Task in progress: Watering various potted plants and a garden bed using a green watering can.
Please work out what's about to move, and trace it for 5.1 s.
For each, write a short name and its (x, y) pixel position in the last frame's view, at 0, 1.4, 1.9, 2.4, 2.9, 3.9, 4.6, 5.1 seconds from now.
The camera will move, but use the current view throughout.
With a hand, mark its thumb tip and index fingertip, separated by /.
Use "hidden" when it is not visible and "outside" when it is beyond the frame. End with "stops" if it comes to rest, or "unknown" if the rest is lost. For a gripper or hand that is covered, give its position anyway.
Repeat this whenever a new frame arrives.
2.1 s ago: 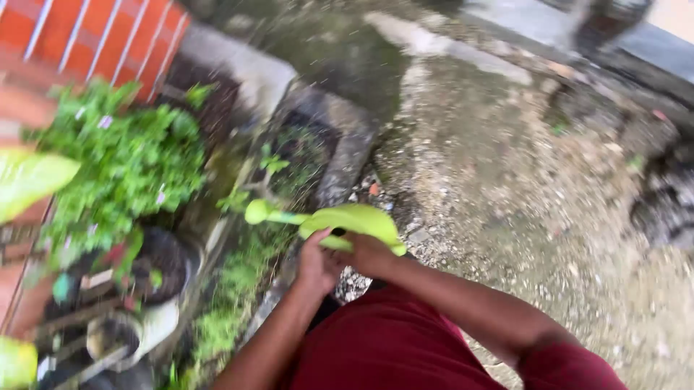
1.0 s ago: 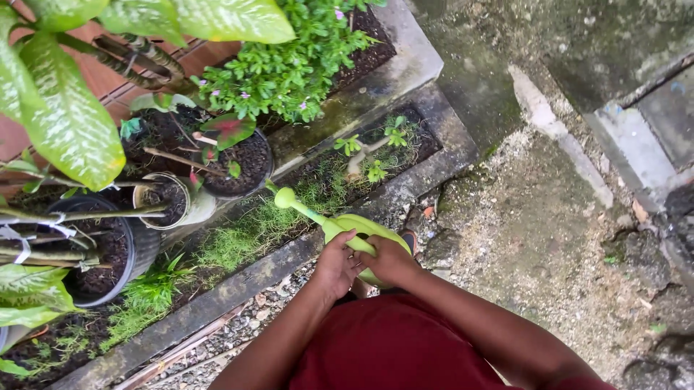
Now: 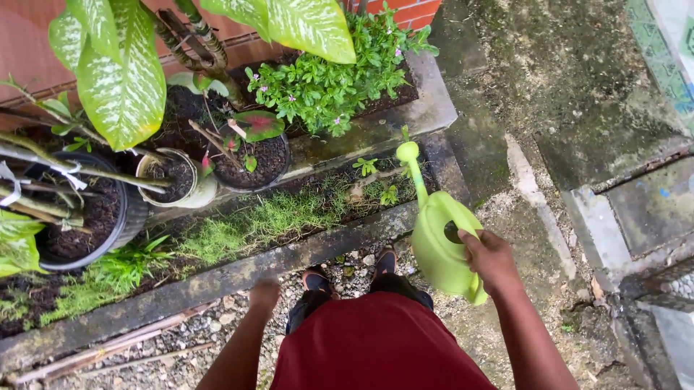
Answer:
green watering can: (445, 243) (415, 227) (475, 222) (469, 214) (457, 215) (507, 224) (473, 237) (500, 244)
left hand: (278, 299)/(274, 297) (290, 306)/(286, 305) (301, 293)/(296, 293) (306, 304)/(301, 304) (309, 311)/(303, 309) (324, 297)/(318, 298) (322, 314)/(317, 312) (317, 285)/(313, 282)
right hand: (463, 231)/(464, 239) (431, 218)/(434, 221) (497, 206)/(494, 216) (487, 198)/(486, 207) (469, 203)/(472, 206) (524, 210)/(523, 216) (489, 229)/(487, 234) (517, 233)/(518, 241)

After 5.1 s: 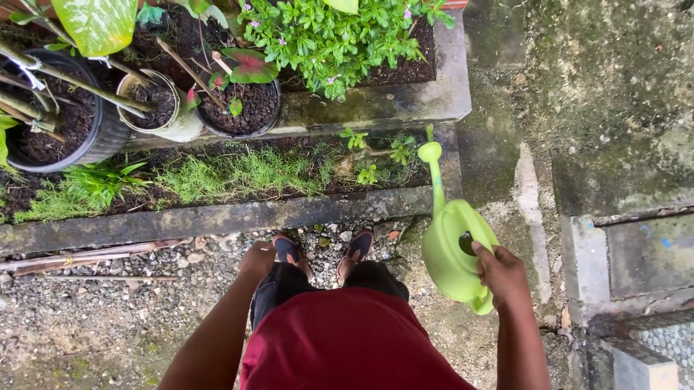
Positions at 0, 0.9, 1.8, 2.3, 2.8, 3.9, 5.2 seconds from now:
green watering can: (458, 252) (354, 252) (409, 279) (449, 284) (461, 259) (482, 232) (388, 283)
left hand: (273, 249)/(271, 245) (238, 270)/(237, 268) (242, 256)/(243, 254) (250, 255)/(252, 253) (259, 259)/(254, 257) (276, 265)/(271, 263) (239, 267)/(242, 265)
right hand: (476, 246)/(478, 254) (364, 250)/(372, 254) (425, 281)/(426, 293) (475, 280)/(473, 288) (490, 251)/(487, 261) (508, 221)/(504, 231) (404, 287)/(412, 304)

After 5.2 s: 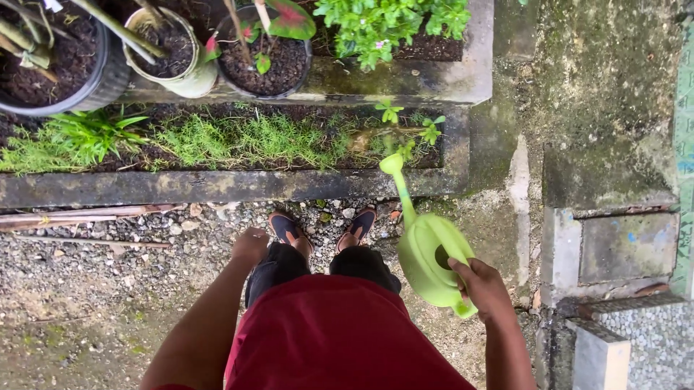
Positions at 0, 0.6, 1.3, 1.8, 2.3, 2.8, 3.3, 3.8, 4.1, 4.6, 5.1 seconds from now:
green watering can: (434, 260) (323, 239) (364, 235) (408, 248) (357, 226) (369, 215) (460, 224) (507, 208) (505, 191) (518, 196) (518, 217)
left hand: (263, 237)/(264, 235) (227, 262)/(227, 260) (222, 255)/(222, 253) (231, 245)/(235, 243) (229, 262)/(229, 261) (237, 270)/(236, 270) (251, 223)/(252, 222) (267, 234)/(259, 233) (278, 243)/(273, 242) (298, 231)/(291, 230) (309, 222)/(304, 215)
right hand: (452, 265)/(459, 281) (332, 243)/(346, 248) (380, 229)/(392, 233) (427, 235)/(436, 260) (372, 216)/(379, 228) (387, 206)/(391, 215) (495, 217)/(494, 232) (534, 195)/(530, 214) (530, 182)/(525, 196) (533, 187)/(533, 201) (539, 209)/(530, 220)

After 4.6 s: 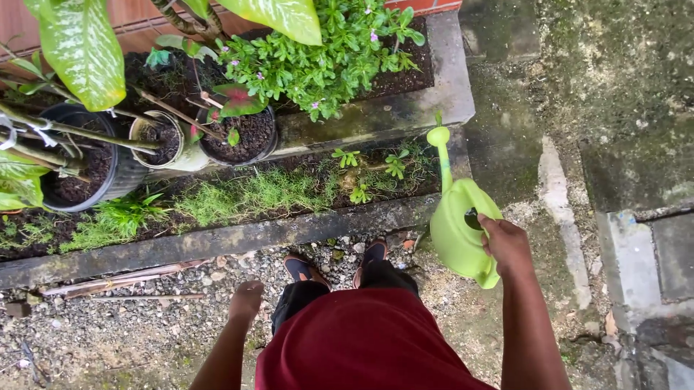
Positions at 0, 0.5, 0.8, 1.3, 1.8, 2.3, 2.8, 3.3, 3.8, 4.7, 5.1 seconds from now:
green watering can: (465, 230) (477, 250) (467, 267) (445, 278) (432, 276) (456, 274) (439, 259) (418, 254) (462, 253) (398, 248) (344, 252)
left hand: (261, 286)/(261, 284) (273, 276)/(272, 267) (275, 270)/(275, 264) (277, 272)/(274, 269) (265, 287)/(264, 283) (267, 286)/(265, 282) (262, 293)/(260, 290) (267, 298)/(266, 295) (278, 291)/(276, 288) (256, 290)/(261, 287) (237, 302)/(241, 303)
right hand: (480, 218)/(482, 233) (496, 240)/(494, 252) (483, 258)/(482, 272) (458, 276)/(461, 287) (449, 272)/(451, 284) (479, 269)/(482, 281) (460, 248)/(462, 260) (433, 243)/(440, 248) (480, 244)/(481, 257) (413, 233)/(417, 252) (354, 234)/(361, 247)

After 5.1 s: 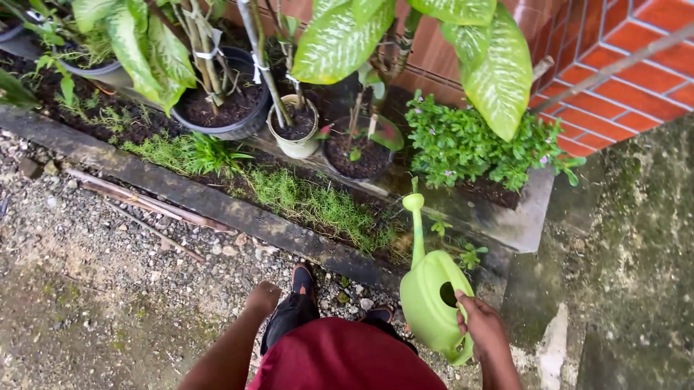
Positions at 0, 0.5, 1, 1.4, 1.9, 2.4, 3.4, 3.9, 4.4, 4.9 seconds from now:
green watering can: (436, 302) (448, 317) (467, 356) (418, 333) (359, 292) (386, 315) (345, 288) (331, 275) (405, 314) (427, 320)
left hand: (277, 287)/(274, 290) (285, 275)/(286, 277) (295, 270)/(296, 270) (282, 266)/(284, 267) (252, 274)/(255, 275) (256, 273)/(259, 276) (243, 280)/(246, 281) (221, 288)/(225, 292) (256, 291)/(259, 292) (266, 304)/(264, 306)
right hand: (458, 293)/(452, 307) (474, 314)/(468, 321) (496, 358)/(492, 368) (448, 340)/(444, 368) (379, 295)/(380, 319) (409, 315)/(409, 340) (360, 286)/(364, 312) (348, 271)/(354, 292) (420, 308)/(422, 330) (436, 314)/(444, 335)

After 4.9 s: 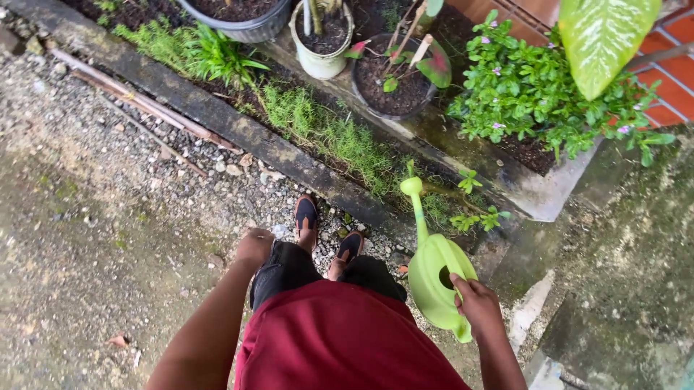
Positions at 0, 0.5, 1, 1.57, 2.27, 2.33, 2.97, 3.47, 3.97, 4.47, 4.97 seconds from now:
green watering can: (441, 282) (386, 226) (364, 212) (335, 193) (272, 143) (273, 141) (328, 138) (265, 161) (183, 142) (201, 175) (259, 225)
left hand: (271, 235)/(269, 237) (245, 287)/(243, 288) (336, 208)/(342, 215) (351, 183)/(359, 197) (305, 140)/(311, 142) (306, 138)/(317, 139) (335, 132)/(340, 140) (270, 154)/(278, 158) (190, 138)/(209, 145) (222, 181)/(240, 180) (275, 241)/(277, 247)
right hand: (452, 277)/(456, 299) (396, 221)/(400, 235) (374, 201)/(378, 209) (350, 186)/(347, 189) unknown

